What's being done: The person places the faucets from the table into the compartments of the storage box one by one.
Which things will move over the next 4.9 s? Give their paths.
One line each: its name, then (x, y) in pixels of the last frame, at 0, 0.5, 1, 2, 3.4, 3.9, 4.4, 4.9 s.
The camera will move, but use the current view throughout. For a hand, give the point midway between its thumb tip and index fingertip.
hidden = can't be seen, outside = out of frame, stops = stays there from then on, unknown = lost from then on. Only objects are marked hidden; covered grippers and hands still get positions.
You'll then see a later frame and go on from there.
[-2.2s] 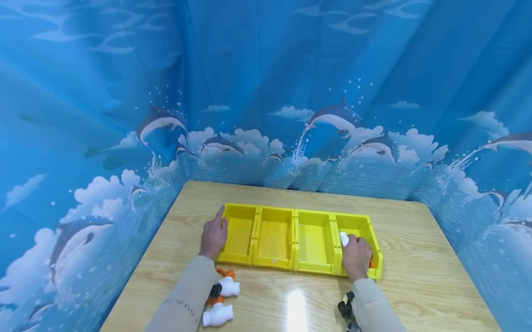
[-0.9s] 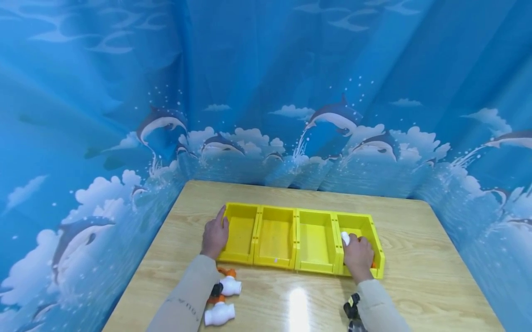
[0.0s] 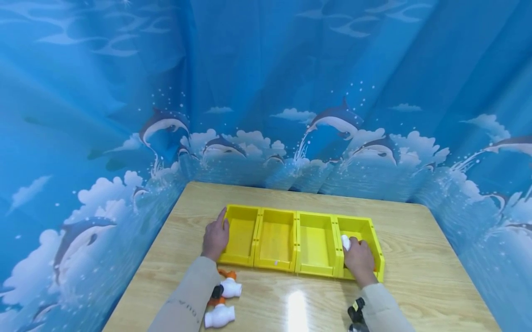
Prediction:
right hand: (348, 244) (349, 245) (349, 246) (350, 251) (351, 263) (346, 265) (343, 268) (343, 272)

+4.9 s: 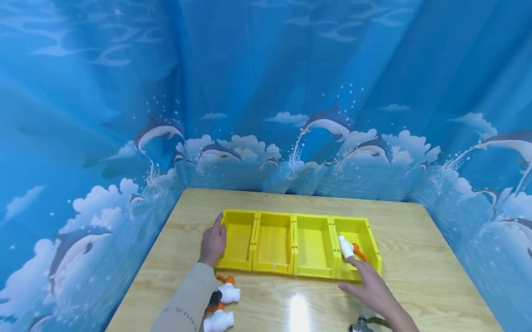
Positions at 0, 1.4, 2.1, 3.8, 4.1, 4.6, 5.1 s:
right hand: (340, 272) (341, 302) (341, 311) unknown

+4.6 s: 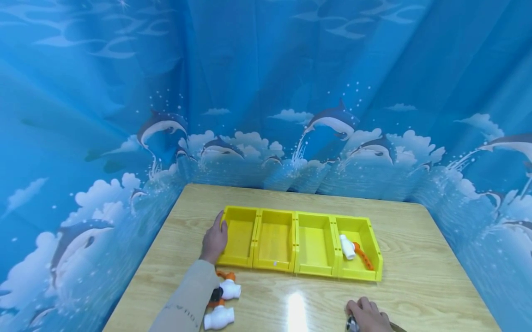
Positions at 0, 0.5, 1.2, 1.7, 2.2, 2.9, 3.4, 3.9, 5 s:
metal faucet with chrome knob: (363, 324) (364, 325) (364, 321) (362, 317) (358, 314) (353, 311) (351, 308) (348, 305) (344, 295)
right hand: (344, 330) (346, 329) (346, 325) (346, 319) (342, 315) (338, 312) (336, 309) (334, 307) (328, 293)

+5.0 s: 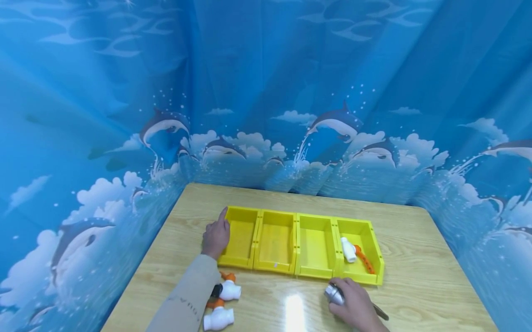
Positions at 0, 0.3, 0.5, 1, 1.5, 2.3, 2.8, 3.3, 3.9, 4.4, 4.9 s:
metal faucet with chrome knob: (346, 299) (346, 298) (345, 298) (344, 297) (342, 296) (340, 295) (340, 295) (337, 294) (335, 293) (331, 290) (329, 284)
right hand: (329, 296) (328, 296) (327, 295) (327, 294) (325, 293) (323, 291) (322, 291) (320, 290) (317, 289) (314, 286) (312, 277)

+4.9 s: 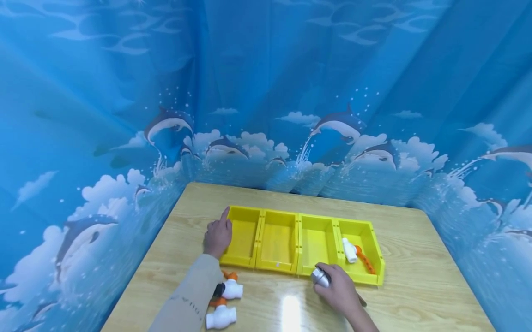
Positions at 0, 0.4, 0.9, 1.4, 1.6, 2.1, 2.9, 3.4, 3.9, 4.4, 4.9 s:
metal faucet with chrome knob: (331, 283) (328, 277) (328, 276) (328, 276) (328, 276) (326, 274) (322, 267) (321, 261) (320, 256) (320, 249) (320, 240)
right hand: (315, 277) (312, 270) (312, 269) (312, 269) (312, 269) (310, 267) (308, 261) (307, 257) (307, 250) (307, 242) (309, 234)

